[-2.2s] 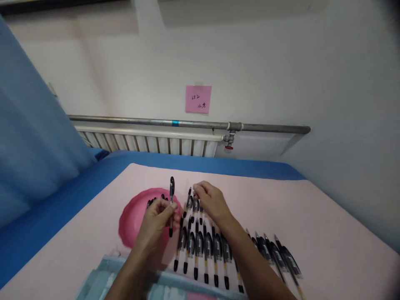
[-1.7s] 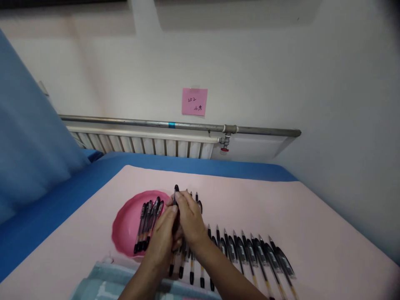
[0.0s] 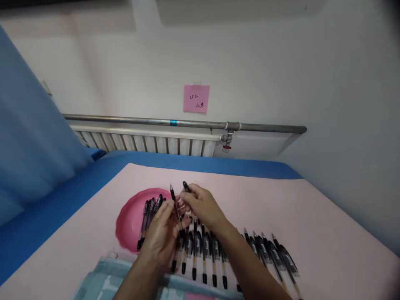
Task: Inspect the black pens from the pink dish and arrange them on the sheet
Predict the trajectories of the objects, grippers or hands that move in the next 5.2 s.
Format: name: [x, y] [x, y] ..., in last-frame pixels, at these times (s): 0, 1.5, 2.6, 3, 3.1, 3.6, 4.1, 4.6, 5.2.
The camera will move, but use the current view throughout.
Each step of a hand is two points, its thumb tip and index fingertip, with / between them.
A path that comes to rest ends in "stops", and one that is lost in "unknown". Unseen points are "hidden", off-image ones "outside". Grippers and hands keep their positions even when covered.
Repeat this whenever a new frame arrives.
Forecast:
black gel pen: [176, 208] [206, 206] stops
black and clear pen cap: [187, 187] [210, 198] [211, 202] [209, 205] stops
black gel pen: hidden hidden hidden hidden hidden hidden hidden [151, 218] [155, 202]
black and clear pen cap: hidden hidden hidden hidden hidden hidden hidden [154, 204] [157, 182]
left hand: [175, 201]/[178, 198] [176, 202]/[182, 203] [173, 202]/[180, 203] [150, 194]/[158, 195] [143, 193]/[152, 193] [135, 192]/[143, 191] [139, 193]/[143, 193] [161, 215]/[156, 218] [161, 201]/[159, 201]
right hand: [183, 192]/[182, 195] [204, 202]/[207, 205] [213, 204]/[212, 205] [211, 204]/[211, 205] [210, 205]/[210, 205] [211, 206]/[210, 206] [211, 206]/[209, 207] [214, 199]/[212, 201] [251, 215]/[249, 219]

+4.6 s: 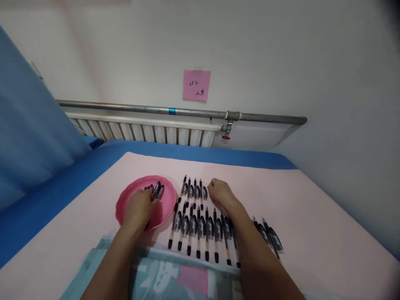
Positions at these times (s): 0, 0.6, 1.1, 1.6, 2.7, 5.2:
black gel pen: [149, 202] [150, 184] [234, 211] [246, 245] [230, 232] [208, 196]
black and clear pen cap: [152, 189] [154, 168] [263, 196] [259, 223] [263, 214] [216, 189]
left hand: [159, 199]/[153, 201] [158, 186]/[156, 186] [261, 210]/[259, 211] [262, 236]/[256, 237] [242, 215]/[245, 218] unknown
right hand: [210, 186]/[208, 188] [244, 199]/[242, 203] [279, 215]/[267, 217] [267, 215]/[250, 217] [261, 214]/[257, 220] [216, 191]/[214, 192]

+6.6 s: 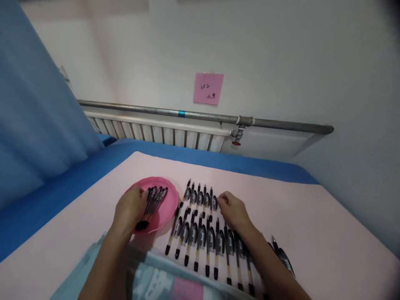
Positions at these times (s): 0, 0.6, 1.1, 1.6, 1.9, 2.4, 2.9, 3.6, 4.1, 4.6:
black gel pen: [145, 205] [148, 196] [204, 209] [215, 223] [214, 224] [215, 222] [206, 220] [230, 203] [223, 204] [219, 205]
black and clear pen cap: [149, 193] [153, 183] [210, 193] [216, 206] [214, 208] [219, 201] [236, 205] hidden hidden hidden
left hand: [143, 189]/[143, 194] [153, 189]/[153, 190] [207, 202]/[208, 203] [217, 211]/[217, 209] [212, 212]/[214, 208] [219, 209]/[221, 219] [209, 205]/[210, 204] [195, 195]/[199, 196] [206, 203]/[206, 206] [205, 205]/[206, 206]
right hand: [221, 198]/[219, 202] [221, 200]/[219, 204] [215, 194]/[205, 195] [220, 199]/[212, 202] [217, 200]/[212, 206] [224, 192]/[217, 195] [231, 193]/[229, 192] [233, 194]/[233, 203] [222, 196]/[223, 203] [223, 197]/[221, 202]

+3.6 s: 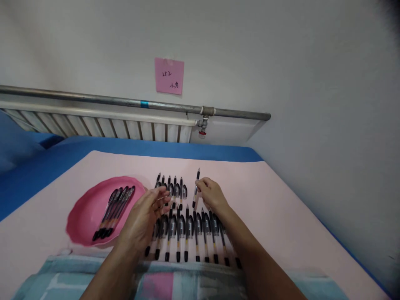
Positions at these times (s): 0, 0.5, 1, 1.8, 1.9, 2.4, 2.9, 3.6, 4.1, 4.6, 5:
black gel pen: [196, 188] [191, 191] [188, 192] stops
left hand: [159, 188]/[164, 189] [171, 194]/[172, 197] [171, 196]/[172, 196] [172, 198]/[172, 198] [173, 200]/[173, 199] [175, 203]/[175, 202] [174, 204]/[176, 204] [170, 202]/[172, 203] [166, 199]/[167, 198] [104, 190]/[105, 192] [112, 201]/[110, 210]
right hand: [198, 180]/[199, 188] [190, 184]/[192, 190] [191, 185]/[190, 189] [197, 192]/[195, 191] [197, 193]/[195, 192] [201, 189]/[199, 190] [197, 189]/[200, 189] [198, 188]/[196, 190] stops

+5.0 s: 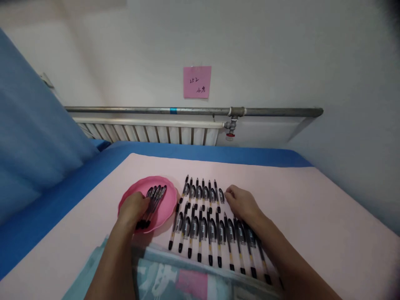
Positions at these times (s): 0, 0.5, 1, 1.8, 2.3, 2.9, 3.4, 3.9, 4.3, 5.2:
black gel pen: [145, 205] [173, 196] [215, 215] [207, 214] [220, 197] [231, 196] stops
black and clear pen cap: [150, 193] [176, 177] [212, 200] hidden hidden [232, 188] [228, 190] [229, 190] [230, 192] [228, 195]
left hand: [149, 198]/[147, 206] [176, 186]/[177, 191] [216, 208]/[213, 203] [199, 197]/[200, 196] [201, 195]/[205, 193] [203, 196]/[208, 199] [204, 197]/[210, 200] [203, 197]/[209, 200] [205, 199]/[210, 201] [170, 184]/[171, 183]
right hand: [228, 192]/[226, 195] [221, 185]/[218, 191] [216, 191]/[211, 197] [212, 196]/[213, 203] [216, 194]/[219, 200] [229, 191]/[230, 197] [227, 192]/[228, 195] [227, 193]/[228, 197] [229, 194]/[230, 193] [232, 193]/[229, 193]

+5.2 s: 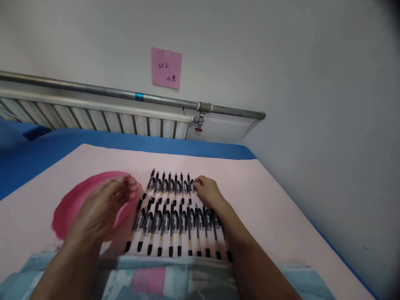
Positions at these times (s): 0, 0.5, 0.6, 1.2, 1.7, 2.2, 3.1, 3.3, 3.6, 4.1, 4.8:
black gel pen: hidden [102, 205] [102, 205] [106, 193] [153, 202] [168, 208] [174, 213] [175, 213] [164, 208] [163, 203] [200, 186]
black and clear pen cap: hidden [110, 190] [110, 190] [114, 178] [162, 181] [173, 189] [175, 194] [187, 176] [189, 175] [167, 194] hidden
left hand: [128, 179]/[131, 178] [101, 184]/[100, 185] [104, 190]/[103, 193] [112, 188]/[113, 192] [159, 188]/[162, 194] [172, 193]/[174, 198] [177, 196]/[182, 201] [179, 198]/[182, 208] [166, 191]/[170, 191] [164, 189]/[167, 187] [162, 190]/[171, 192]
right hand: [196, 183]/[193, 184] [212, 181]/[209, 184] [212, 181]/[210, 184] [211, 180]/[210, 184] [210, 180]/[208, 183] [177, 181]/[167, 189] [177, 183]/[170, 190] [188, 173]/[183, 178] [185, 179]/[187, 180] [163, 200]/[164, 205] [201, 182]/[201, 187]

